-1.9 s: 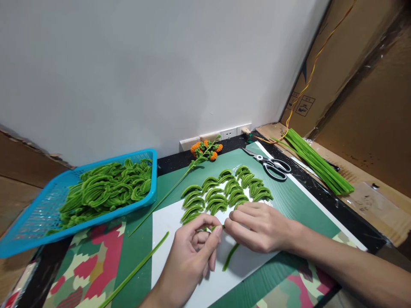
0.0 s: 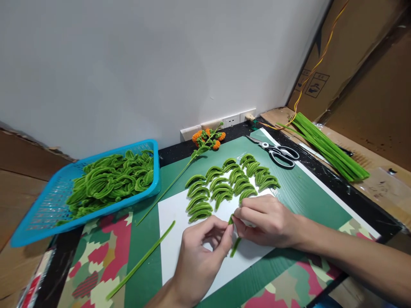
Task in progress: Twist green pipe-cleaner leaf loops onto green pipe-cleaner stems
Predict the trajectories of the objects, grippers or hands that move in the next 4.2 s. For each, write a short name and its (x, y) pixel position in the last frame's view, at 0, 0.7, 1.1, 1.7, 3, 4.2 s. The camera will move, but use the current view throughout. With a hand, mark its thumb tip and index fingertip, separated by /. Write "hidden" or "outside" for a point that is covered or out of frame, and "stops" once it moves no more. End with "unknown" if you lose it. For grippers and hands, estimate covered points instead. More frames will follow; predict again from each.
left hand: (232, 226)/(234, 240) (235, 229)/(233, 239) (231, 232)/(228, 247) (228, 228)/(229, 238) (225, 223)/(226, 224) (232, 237)/(239, 243)
right hand: (238, 216)/(240, 227) (238, 228)/(250, 238) (237, 230)/(248, 240) (236, 225)/(246, 230) (235, 212)/(233, 212) (284, 134)/(285, 136)

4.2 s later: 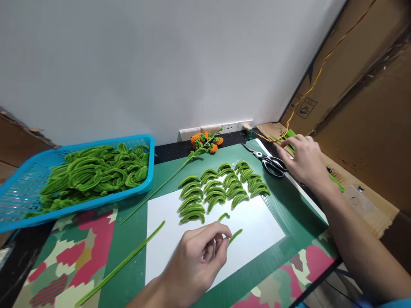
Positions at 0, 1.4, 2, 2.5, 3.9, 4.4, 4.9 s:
long green pipe cleaner: hidden (362, 112) (374, 131) (253, 181) (256, 185) (258, 178) (259, 181)
left hand: (224, 238)/(231, 245) (222, 225)/(227, 239) (222, 222)/(226, 238) (205, 212)/(209, 201) (211, 209)/(212, 221) (219, 218)/(222, 233) (225, 222)/(226, 236)
right hand: (278, 146)/(278, 148) (342, 135)/(357, 107) (370, 122)/(345, 125) (261, 180)/(253, 181) (267, 182)/(260, 184) (264, 175)/(257, 176) (263, 199)/(254, 202)

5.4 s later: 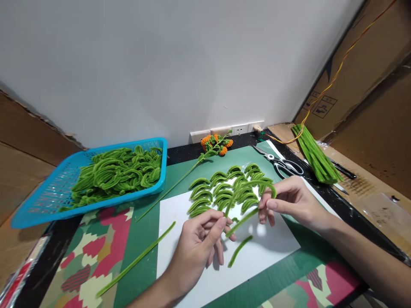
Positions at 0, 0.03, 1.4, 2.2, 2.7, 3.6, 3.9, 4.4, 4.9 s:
long green pipe cleaner: (266, 184) (266, 183) (263, 210) (274, 243) (259, 212) (252, 216) (253, 217) (253, 217) (250, 220)
left hand: (229, 218)/(230, 229) (229, 218)/(230, 229) (241, 234)/(240, 246) (250, 253)/(245, 258) (242, 241)/(243, 237) (245, 246)/(245, 247) (250, 255)/(244, 257) (253, 265)/(244, 263) (249, 251)/(243, 266)
right hand: (265, 209)/(261, 212) (265, 207)/(261, 210) (291, 211)/(280, 210) (319, 266)/(297, 260) (279, 196)/(273, 194) (265, 195)/(264, 195) (266, 194)/(264, 195) (266, 200)/(262, 200) (263, 203)/(260, 197)

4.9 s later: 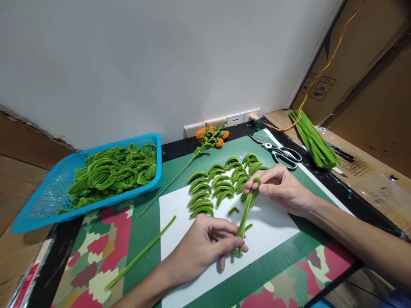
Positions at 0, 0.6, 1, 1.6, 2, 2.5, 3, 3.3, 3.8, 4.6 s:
long green pipe cleaner: (247, 210) (251, 214) (247, 216) (243, 220) (242, 224) (243, 225) (241, 231) (242, 238) (244, 235) (244, 230)
left hand: (248, 239)/(243, 253) (254, 248)/(245, 256) (252, 243)/(246, 254) (246, 241)/(240, 253) (251, 249)/(238, 262) (247, 251)/(240, 266) (249, 253)/(243, 266) (248, 256)/(238, 270) (248, 256)/(243, 268) (251, 251)/(240, 255)
right hand: (258, 192)/(255, 187) (262, 196)/(263, 190) (261, 198)/(255, 183) (258, 198)/(252, 184) (258, 202)/(252, 193) (257, 202)/(254, 189) (254, 210)/(250, 195) (253, 211)/(252, 204) (257, 213)/(251, 198) (257, 207)/(257, 199)

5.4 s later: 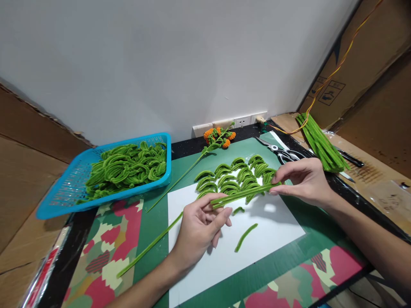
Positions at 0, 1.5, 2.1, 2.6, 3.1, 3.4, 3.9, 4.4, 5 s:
long green pipe cleaner: (245, 193) (240, 203) (242, 218) (229, 262) (229, 257) (231, 254) (228, 254) (225, 253) (225, 245)
left hand: (231, 207)/(228, 200) (230, 204)/(230, 199) (242, 221)/(245, 237) (262, 246)/(256, 257) (258, 242)/(248, 256) (258, 245)/(245, 255) (255, 233)/(251, 253) (251, 232)/(249, 258) (248, 228)/(246, 252)
right hand: (269, 194)/(273, 184) (269, 209)/(270, 200) (268, 216)/(269, 207) (259, 252)/(256, 237) (259, 230)/(254, 226) (259, 236)/(255, 228) (258, 228)/(256, 228) (257, 223)/(250, 225) (260, 216)/(249, 218)

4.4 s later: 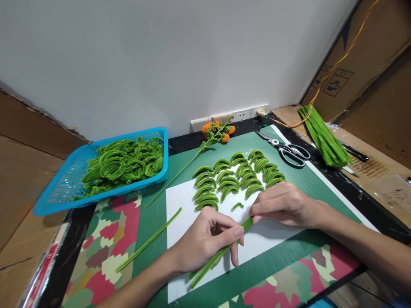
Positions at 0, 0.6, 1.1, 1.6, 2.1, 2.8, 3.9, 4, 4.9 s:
long green pipe cleaner: (223, 250) (223, 242) (223, 243) (223, 243) (222, 245) (227, 236) (235, 231) (236, 212) (213, 199)
left hand: (250, 229)/(247, 254) (246, 225)/(244, 248) (244, 224)/(246, 249) (246, 230)/(243, 248) (247, 226)/(242, 246) (245, 220)/(247, 226) (245, 220)/(249, 230) (231, 205)/(248, 227) (220, 198)/(227, 219)
right hand: (256, 220)/(249, 221) (259, 213)/(247, 215) (262, 209)/(247, 216) (254, 210)/(247, 210) (258, 206)/(248, 211) (251, 206)/(252, 212) (253, 208)/(251, 204) (257, 197)/(256, 193) (252, 224)/(239, 216)

